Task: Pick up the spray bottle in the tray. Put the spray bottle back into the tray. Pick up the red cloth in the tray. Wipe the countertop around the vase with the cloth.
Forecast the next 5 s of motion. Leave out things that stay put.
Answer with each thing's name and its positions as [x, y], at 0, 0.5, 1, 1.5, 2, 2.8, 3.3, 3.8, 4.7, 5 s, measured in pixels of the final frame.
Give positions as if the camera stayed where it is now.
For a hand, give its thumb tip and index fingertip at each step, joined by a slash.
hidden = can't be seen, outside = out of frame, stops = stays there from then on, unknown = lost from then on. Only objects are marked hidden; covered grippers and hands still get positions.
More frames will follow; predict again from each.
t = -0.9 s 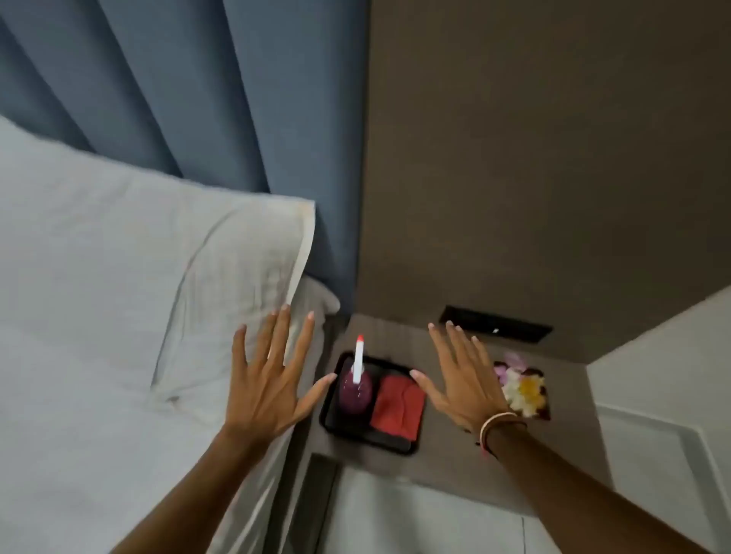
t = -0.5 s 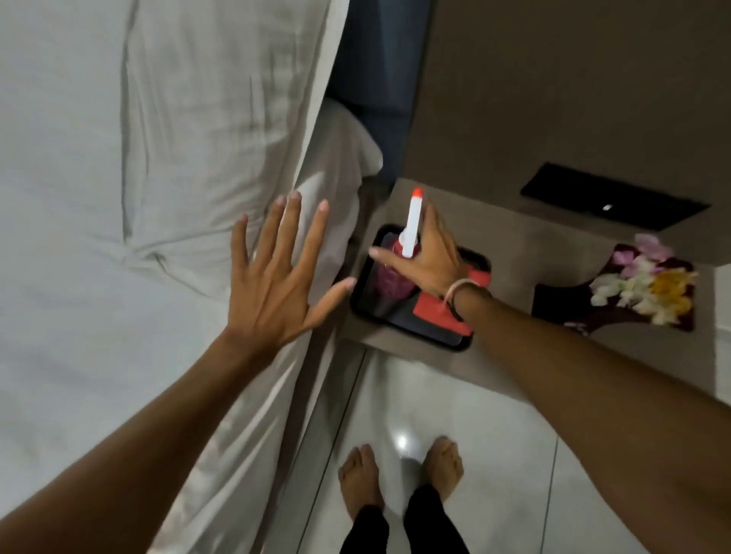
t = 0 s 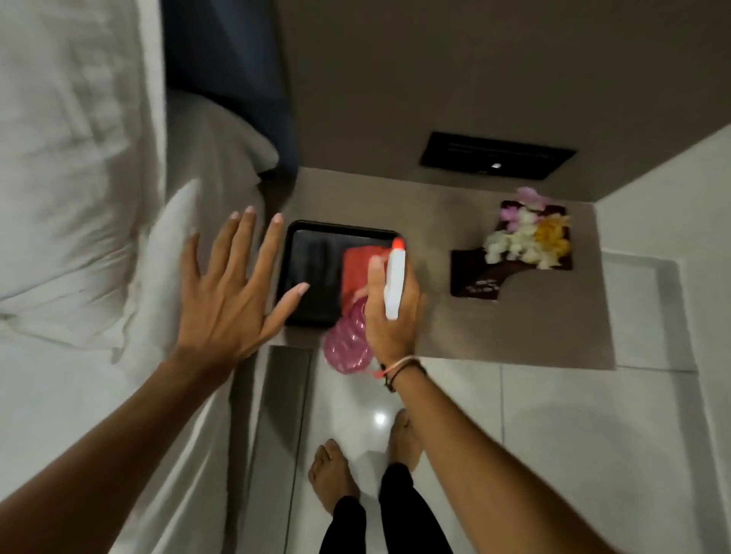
pink spray bottle: [365, 322] [459, 407] [427, 388] [272, 260] [404, 219] stops
red cloth: [360, 272] [360, 272] [360, 272] [360, 272] [360, 272] [393, 288] [490, 364] [503, 361] [513, 285] [500, 288]
left hand: [296, 281]/[267, 216] [371, 324]/[352, 267] [321, 322]/[295, 264] [244, 309]/[206, 249] [262, 324]/[240, 305] [391, 298]/[382, 288] [476, 337]/[470, 324] [573, 287]/[584, 232] [576, 243]/[589, 204] [583, 241]/[585, 206]
right hand: [371, 264]/[375, 263] [487, 349]/[477, 359] [438, 326]/[434, 337] [278, 206]/[291, 209] [325, 272]/[348, 237] [443, 301]/[448, 296] [507, 360]/[492, 343] [515, 357]/[504, 348] [477, 293]/[528, 280] [467, 297]/[512, 284]

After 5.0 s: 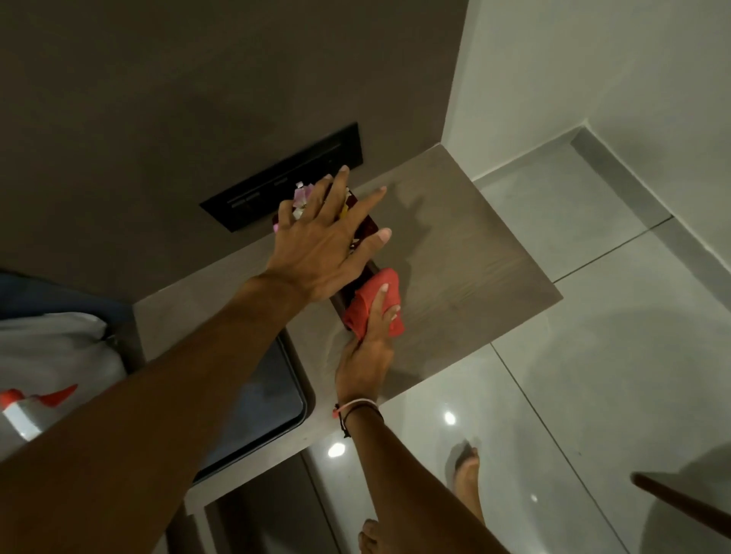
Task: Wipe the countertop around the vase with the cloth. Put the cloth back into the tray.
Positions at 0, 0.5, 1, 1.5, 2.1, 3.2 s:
red cloth: [375, 306] [363, 365] [398, 316] [394, 322] [407, 309] [314, 393]
left hand: [384, 230]/[378, 182] [385, 230]/[378, 186] [384, 232]/[376, 183] [382, 233]/[376, 183] [384, 231]/[376, 181] [252, 314]/[242, 295]
right hand: [353, 334]/[386, 292] [360, 372]/[356, 353] [379, 337]/[404, 299] [374, 347]/[395, 309] [392, 328]/[421, 294] [336, 369]/[320, 362]

